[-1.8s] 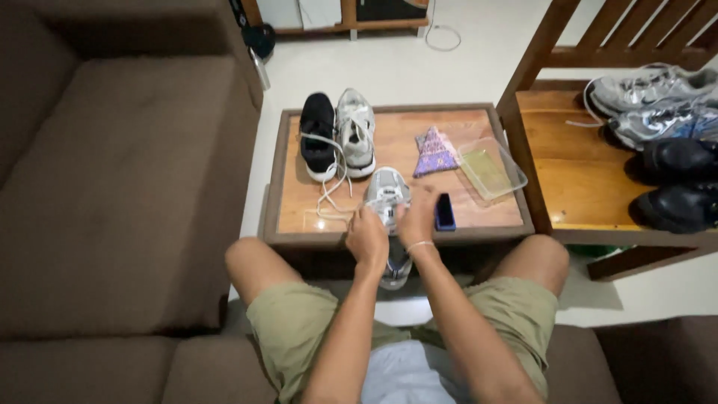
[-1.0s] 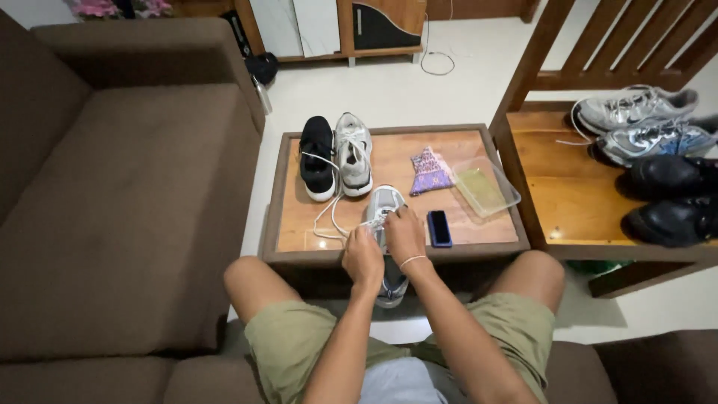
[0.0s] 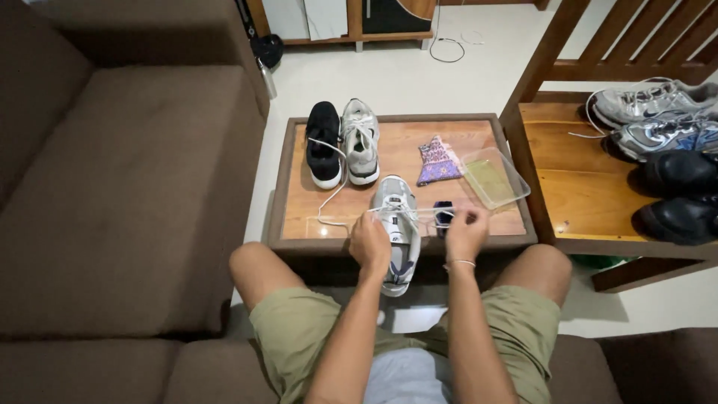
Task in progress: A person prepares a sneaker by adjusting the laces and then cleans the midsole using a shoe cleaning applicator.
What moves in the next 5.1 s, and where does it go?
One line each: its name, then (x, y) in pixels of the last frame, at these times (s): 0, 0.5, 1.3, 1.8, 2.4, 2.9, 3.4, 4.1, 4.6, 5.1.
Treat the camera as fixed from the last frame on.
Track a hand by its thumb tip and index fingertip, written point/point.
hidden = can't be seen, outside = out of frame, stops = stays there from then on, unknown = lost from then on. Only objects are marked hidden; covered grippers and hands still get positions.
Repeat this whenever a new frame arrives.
white shoelace: (365, 213) (348, 220) (351, 215) (348, 216) (347, 216) (340, 216) (343, 217) (341, 219) (337, 209) (338, 214)
left hand: (374, 221)/(374, 220) (373, 221)/(372, 220) (382, 214)/(381, 209) (373, 217)/(368, 207) (385, 198)/(386, 204) (382, 205)/(379, 202) (392, 203)/(392, 206) (392, 203)/(393, 209) (379, 178)/(384, 185) (390, 204)/(389, 211)
right hand: (463, 209)/(464, 212) (391, 212)/(393, 212) (389, 215)/(388, 215) (420, 214)/(436, 201) (393, 226)/(393, 219) (417, 213)/(414, 213) (412, 215)/(411, 215) (411, 219)/(411, 218) (411, 221)/(411, 221) (418, 219)/(416, 218)

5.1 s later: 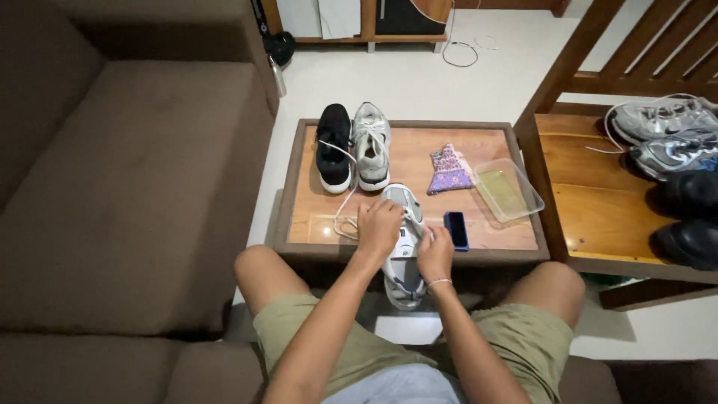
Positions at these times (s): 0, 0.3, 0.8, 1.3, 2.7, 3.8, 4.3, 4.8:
grey and white sneaker with navy heel: (404, 246) (399, 243) (401, 242) (402, 234) (404, 222) stops
white shoelace: (346, 221) (355, 210) (349, 201) (343, 206) (344, 209) (354, 202) stops
left hand: (399, 212)/(397, 220) (337, 196)/(334, 196) (387, 230)/(389, 220) (389, 203)/(387, 205) (398, 219)/(392, 210) (388, 202)/(385, 201) (383, 206)/(383, 205) (381, 206)/(380, 206)
right hand: (426, 229)/(424, 227) (428, 224)/(426, 221) (416, 226)/(412, 216) (428, 222)/(422, 215) (408, 214)/(402, 201) (411, 209)/(407, 194) (450, 208)/(453, 197) (434, 192)/(434, 193)

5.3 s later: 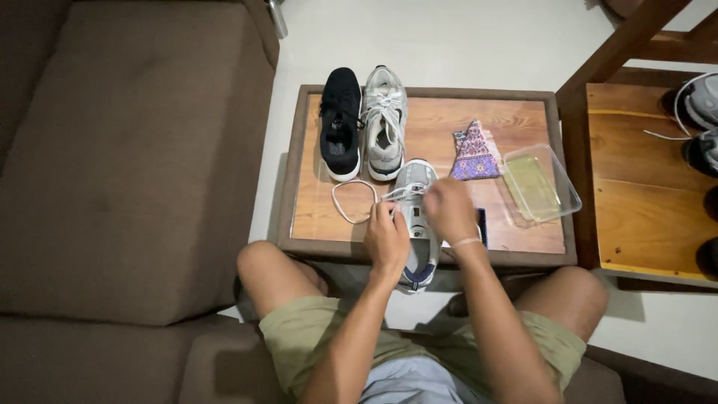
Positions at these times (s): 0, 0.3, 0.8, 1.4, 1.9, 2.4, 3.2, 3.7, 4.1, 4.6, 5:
white shoelace: (361, 199) (361, 200) (365, 200) (386, 193) (323, 202) (314, 211) (323, 214) (323, 223) (323, 215) (357, 192) (357, 206)
left hand: (397, 211)/(395, 210) (400, 214)/(400, 212) (399, 213)/(397, 206) (381, 188)/(380, 192) (261, 194)/(263, 195) (372, 180)/(373, 183) (399, 200)/(402, 169) (352, 187)/(348, 186) (355, 225)/(327, 203) (352, 194)/(350, 189) (372, 180)/(366, 144)
right hand: (429, 195)/(429, 196) (425, 207)/(428, 186) (453, 213)/(467, 190) (429, 223)/(430, 210) (439, 218)/(439, 206) (443, 217)/(442, 206) (438, 218)/(438, 206) (441, 218)/(441, 207) (438, 216)/(437, 205) (438, 217)/(436, 206) (434, 222)/(436, 200)

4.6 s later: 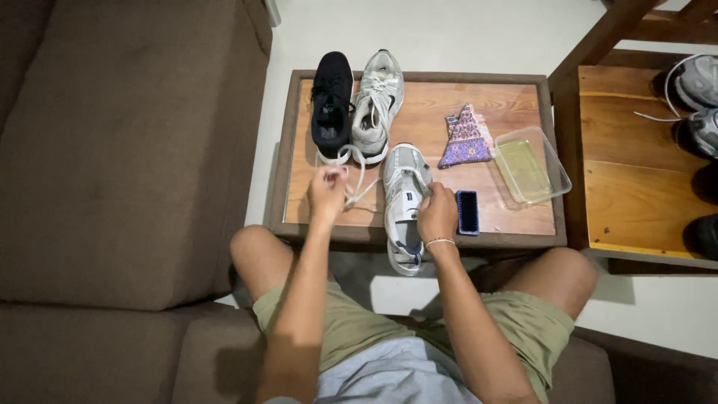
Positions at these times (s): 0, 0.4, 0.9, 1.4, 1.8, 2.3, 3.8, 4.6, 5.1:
black sneaker with white sole: (332, 104) (332, 104) (326, 86) (325, 88) (323, 87) (317, 73) (328, 79) stops
white laced sneaker with black swoosh: (377, 105) (377, 105) (369, 91) (372, 87) (371, 88) (366, 86) (368, 79) stops
purple and pink patterned cloth: (464, 139) (464, 139) (464, 139) (464, 139) (464, 139) (464, 139) (457, 120) (446, 155) (452, 148)
left hand: (345, 177)/(344, 172) (365, 162)/(358, 125) (354, 136)/(345, 116) (356, 136)/(352, 118) (332, 150)/(326, 104) (332, 139)/(322, 126) (388, 253)/(378, 230) (404, 230)/(387, 203) (404, 232)/(398, 213)
right hand: (431, 199)/(429, 188) (426, 203)/(428, 182) (427, 205)/(426, 186) (425, 206)/(424, 186) (401, 187)/(418, 155) (356, 141)/(360, 122) (459, 137)/(461, 135) (456, 152)/(474, 149) (466, 144)/(472, 142)

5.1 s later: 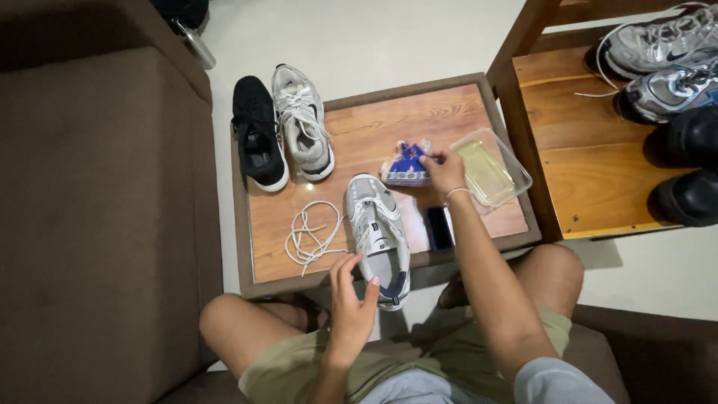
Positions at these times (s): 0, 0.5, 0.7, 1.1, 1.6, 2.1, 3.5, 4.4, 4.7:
grey and white sneaker with navy heel: (377, 239) (377, 239) (377, 239) (377, 239) (377, 239) (377, 239) (370, 241) (381, 282) (380, 283)
purple and pink patterned cloth: (407, 165) (418, 155) (417, 164) (401, 162) (408, 163) (404, 152) (405, 163) stops
blue shoe cleaning brush: (439, 227) (439, 227) (439, 227) (439, 227) (439, 227) hidden (483, 159) (411, 290) (399, 311)
left hand: (371, 278)/(361, 257) (414, 195)/(402, 143) (401, 177)/(400, 162) (399, 156)/(388, 149) (389, 150)/(379, 125) (382, 270)/(366, 247) (365, 283)/(351, 284) (355, 327)/(342, 296) (352, 331)/(340, 302)
right hand: (420, 158)/(426, 155) (421, 140)/(423, 140) (428, 142)/(433, 141) (404, 181)/(411, 150) (418, 147)/(429, 122) (390, 175)/(398, 155) (482, 163)/(484, 145) (395, 297)/(387, 287) (386, 327)/(383, 316)

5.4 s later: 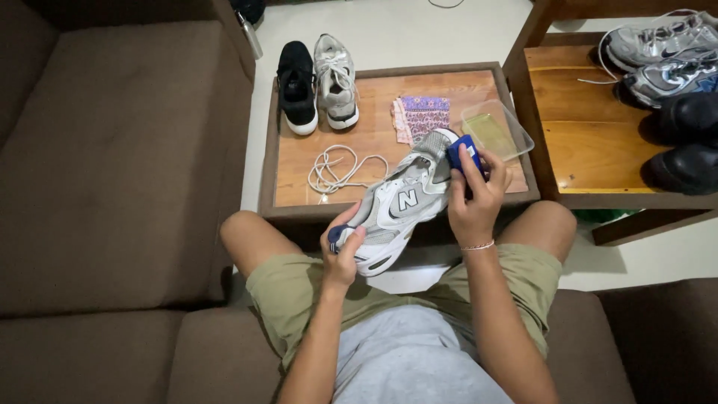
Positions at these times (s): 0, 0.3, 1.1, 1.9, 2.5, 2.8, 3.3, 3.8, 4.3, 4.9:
grey and white sneaker with navy heel: (398, 204) (394, 204) (400, 206) (394, 195) (398, 201) (406, 208) (411, 213) (402, 207) (385, 197) (400, 185)
blue shoe cleaning brush: (464, 155) (440, 184) (431, 207) (425, 206) (431, 199) (431, 215) (448, 207) (448, 184) (506, 114) (422, 207)
left hand: (363, 228)/(357, 205) (360, 230)/(356, 206) (357, 228)/(355, 229) (356, 216)/(347, 229) (359, 221)/(349, 234) (372, 225)/(359, 237) (375, 229)/(361, 239) (364, 228)/(350, 236) (344, 225)/(335, 235) (370, 217)/(355, 231)
right hand: (455, 170)/(461, 147) (430, 196)/(423, 180) (422, 219)/(416, 202) (411, 221)/(409, 202) (417, 210)/(410, 196) (421, 226)/(412, 212) (435, 217)/(430, 202) (438, 194)/(431, 180) (507, 123)/(509, 101) (415, 223)/(406, 200)

